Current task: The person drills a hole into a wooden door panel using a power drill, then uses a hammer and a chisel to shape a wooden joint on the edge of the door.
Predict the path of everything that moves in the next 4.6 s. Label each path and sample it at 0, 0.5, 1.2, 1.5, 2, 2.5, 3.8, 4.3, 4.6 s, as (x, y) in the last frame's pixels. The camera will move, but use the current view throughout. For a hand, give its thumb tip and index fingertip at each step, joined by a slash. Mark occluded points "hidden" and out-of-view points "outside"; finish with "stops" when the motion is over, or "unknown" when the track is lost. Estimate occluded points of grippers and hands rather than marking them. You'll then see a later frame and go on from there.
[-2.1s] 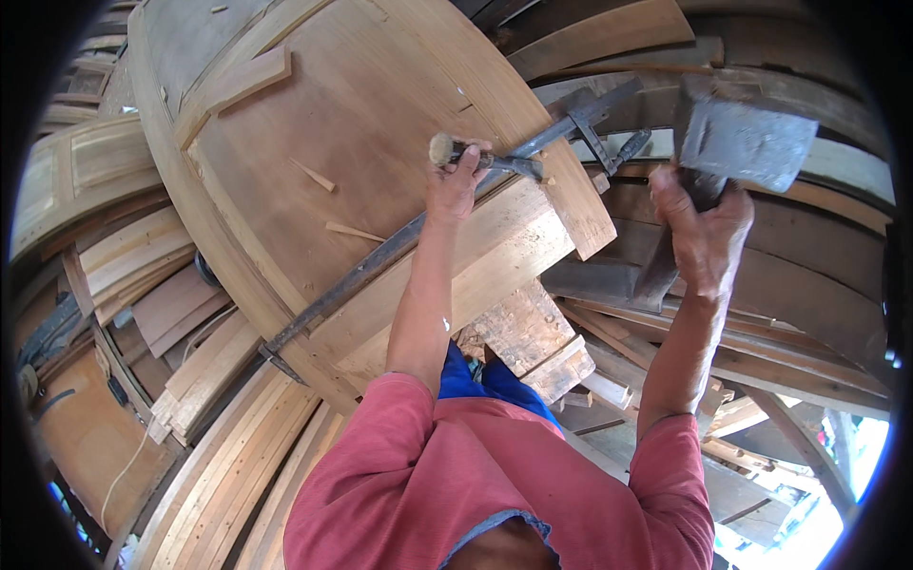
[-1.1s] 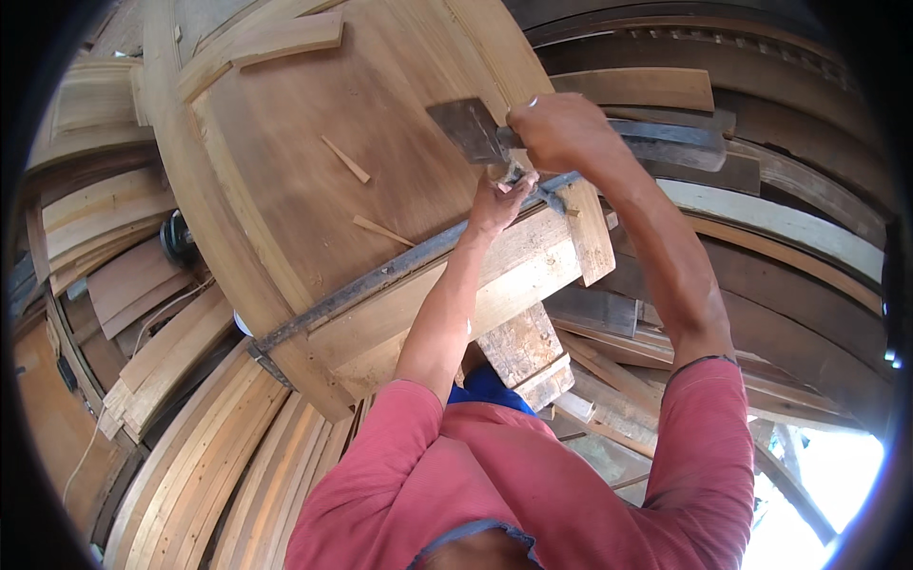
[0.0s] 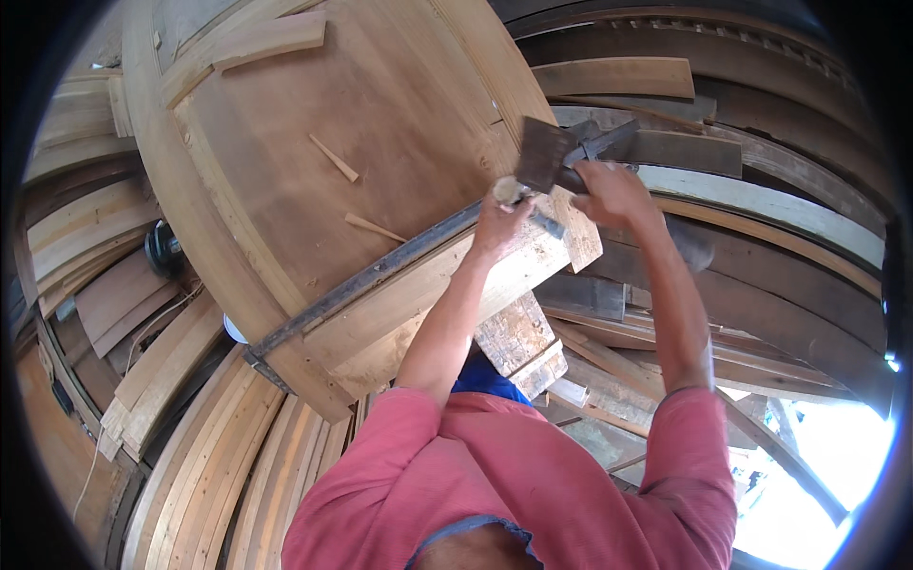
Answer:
hatchet-style hammer with dark handle: (559, 165) (567, 217) (558, 241) (560, 238) (538, 249) (400, 341) (307, 339) (322, 345) (302, 394)
chisel with dark handle: (528, 208) (461, 144) (337, 132) stops
tapered wooden peg: (335, 158) (335, 158) (335, 151) (335, 148) (275, 368) (307, 350) hidden hidden hidden
left hand: (532, 198)/(523, 182) (452, 158)/(450, 129) (353, 167)/(367, 146) (329, 169)/(328, 156) (284, 358)/(280, 351) (312, 350)/(303, 345) (329, 379)/(314, 375) (346, 370)/(309, 370) (343, 370)/(305, 371)
right hand: (582, 198)/(581, 177) (557, 237)/(566, 237) (533, 245)/(536, 256) (540, 243)/(543, 252) (513, 257)/(518, 268) (381, 373)/(393, 361) (334, 364)/(335, 342) (354, 360)/(355, 344) (318, 427)/(314, 411)

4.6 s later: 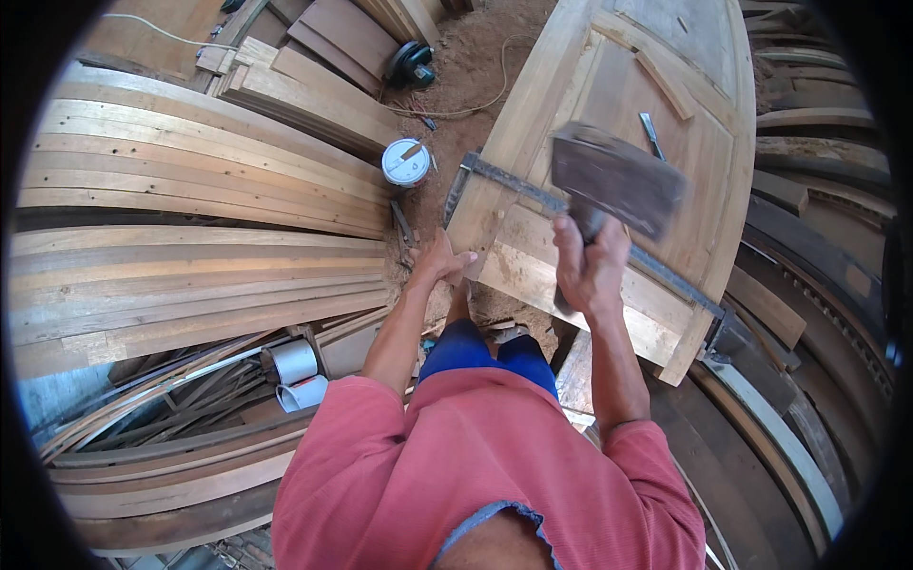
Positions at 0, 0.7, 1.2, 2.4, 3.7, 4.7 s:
hatchet-style hammer with dark handle: (603, 197) (532, 220) (596, 292) (585, 290) (639, 480) (618, 324)
chisel with dark handle: (652, 138) (652, 138) (652, 138) (652, 138) (574, 232) (554, 242)
left hand: (475, 259)/(437, 229) (477, 258)/(440, 229) (487, 221)/(472, 174) (531, 163)/(533, 128) (593, 258)/(588, 248) (559, 270)/(559, 262)
right hand: (560, 226)/(568, 218) (534, 249)/(550, 240) (574, 310)/(578, 311) (567, 307)/(574, 309) (633, 442)/(639, 444) (584, 326)/(596, 328)

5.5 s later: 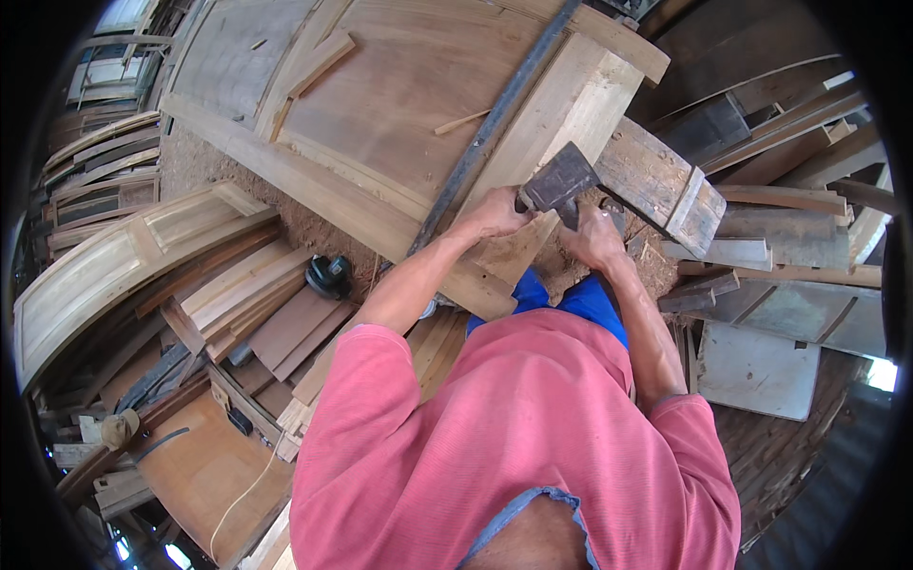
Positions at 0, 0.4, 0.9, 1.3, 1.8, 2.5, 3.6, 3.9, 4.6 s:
hatchet-style hammer with dark handle: (562, 190) (530, 151) (220, 287) (268, 367) (275, 381) (349, 298) (385, 244) (477, 174) (548, 184)
chisel with dark handle: (516, 204) (399, 234) (408, 297) (410, 291) (408, 293) (412, 286) (435, 279) (357, 232) (393, 151)
tapered wooden peg: (461, 121) (461, 121) (461, 121) (461, 121) (461, 121) (461, 121) (461, 121) (461, 121) (481, 119)
left hand: (533, 211)/(527, 199) (389, 210)/(390, 213) (393, 295)/(391, 298) (397, 288)/(399, 290) (396, 287)/(398, 291) (395, 278)/(397, 280) (420, 265)/(420, 264) (364, 225)/(357, 221) (465, 128)/(462, 116)
right hand: (572, 213)/(582, 211) (526, 201)/(542, 190) (254, 323)/(255, 296) (294, 369)/(296, 353) (302, 376)/(298, 362) (354, 290)/(351, 284) (404, 240)/(404, 230) (490, 201)/(502, 192) (544, 211)/(549, 206)

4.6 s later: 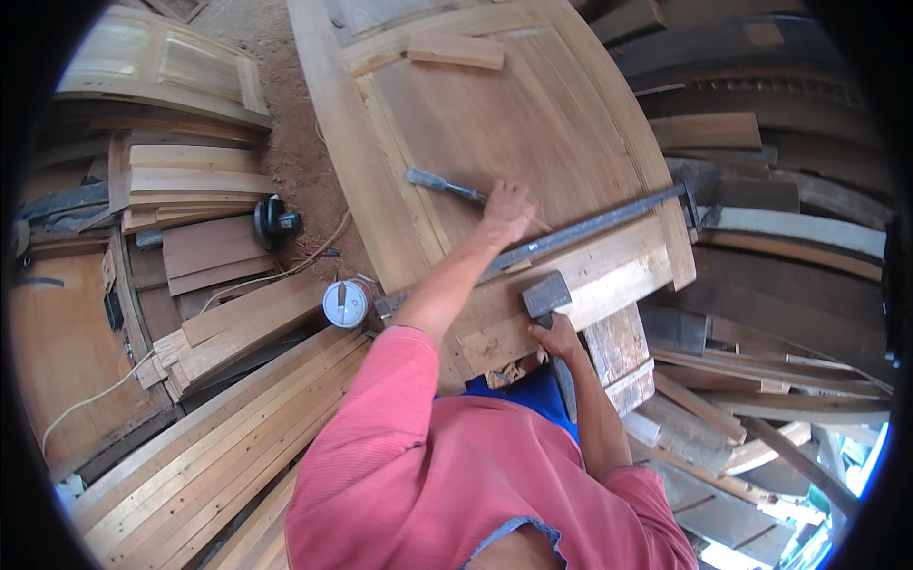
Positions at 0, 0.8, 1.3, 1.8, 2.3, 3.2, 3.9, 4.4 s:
hatchet-style hammer with dark handle: (546, 306) (540, 290) (507, 297) (531, 353) (470, 334) (603, 407) (556, 384) (521, 364)
tapered wooden peg: (539, 222) (400, 346) (426, 353) (449, 357) hidden hidden hidden hidden
left hand: (519, 217)/(523, 205) (412, 353)/(414, 342) (433, 346)/(429, 347) (454, 355)/(450, 346) (419, 356)/(416, 352) (425, 350)/(423, 350) (425, 348)/(430, 345) (424, 348)/(429, 344)
right hand: (530, 326)/(534, 323) (532, 317)/(541, 321) (501, 333)/(511, 327) (498, 393)/(509, 374) (481, 349)/(490, 336) (520, 429)/(515, 420) (492, 401)/(490, 390) (485, 395)/(490, 382)

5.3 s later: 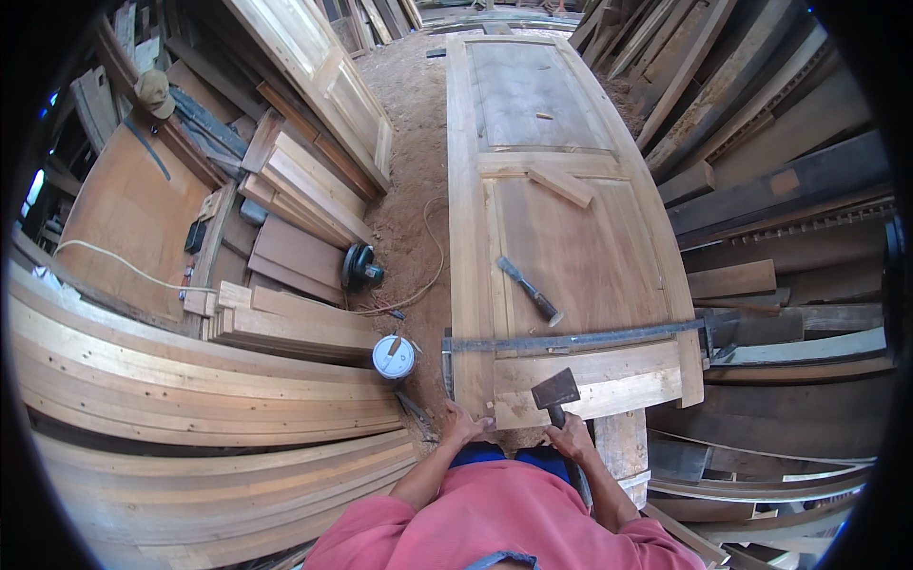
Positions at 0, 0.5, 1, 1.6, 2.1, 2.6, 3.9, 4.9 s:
hatchet-style hammer with dark handle: (556, 398) (573, 418) (591, 451) (692, 482) (591, 412) (672, 468) (528, 313) (356, 364)
chisel with dark handle: (529, 291) (529, 291) (572, 298) (547, 389) (551, 395) (559, 404) (444, 381) (440, 398)
left hand: (490, 421)/(447, 400) (497, 335)/(499, 314) (558, 302)/(563, 289) (558, 397)/(553, 394) (555, 408)/(555, 404) (565, 416)/(570, 408) (432, 372)/(427, 372) (448, 388)/(444, 390)
right hand: (549, 427)/(557, 427) (554, 438)/(557, 445) (564, 460)/(569, 470) (673, 461)/(678, 456) (573, 436)/(583, 438) (650, 457)/(644, 464) (513, 343)/(528, 343) (377, 366)/(376, 357)

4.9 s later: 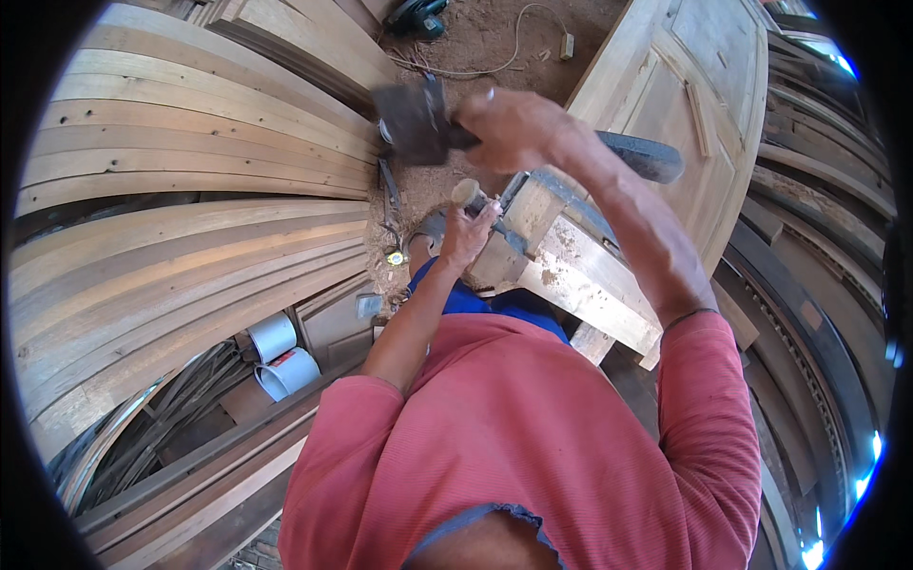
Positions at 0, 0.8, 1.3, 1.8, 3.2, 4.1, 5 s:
hatchet-style hammer with dark handle: (442, 128) (434, 78) (553, 169) (541, 282) (538, 352) (450, 396) (450, 389)
chisel with dark handle: (494, 221) (493, 223) (500, 216) (472, 226) (548, 318) (443, 393) (443, 377)
left hand: (497, 209)/(491, 208) (491, 210)/(488, 209) (506, 195)/(506, 195) (503, 237)/(522, 199) (542, 300)/(581, 284) (494, 158)/(480, 143) (504, 142)/(483, 140)
right hand: (479, 151)/(475, 135) (464, 130)/(469, 111) (569, 209)/(569, 196) (545, 301)/(552, 295) (557, 315)/(555, 305) (441, 397)/(439, 398) (447, 380)/(439, 381)

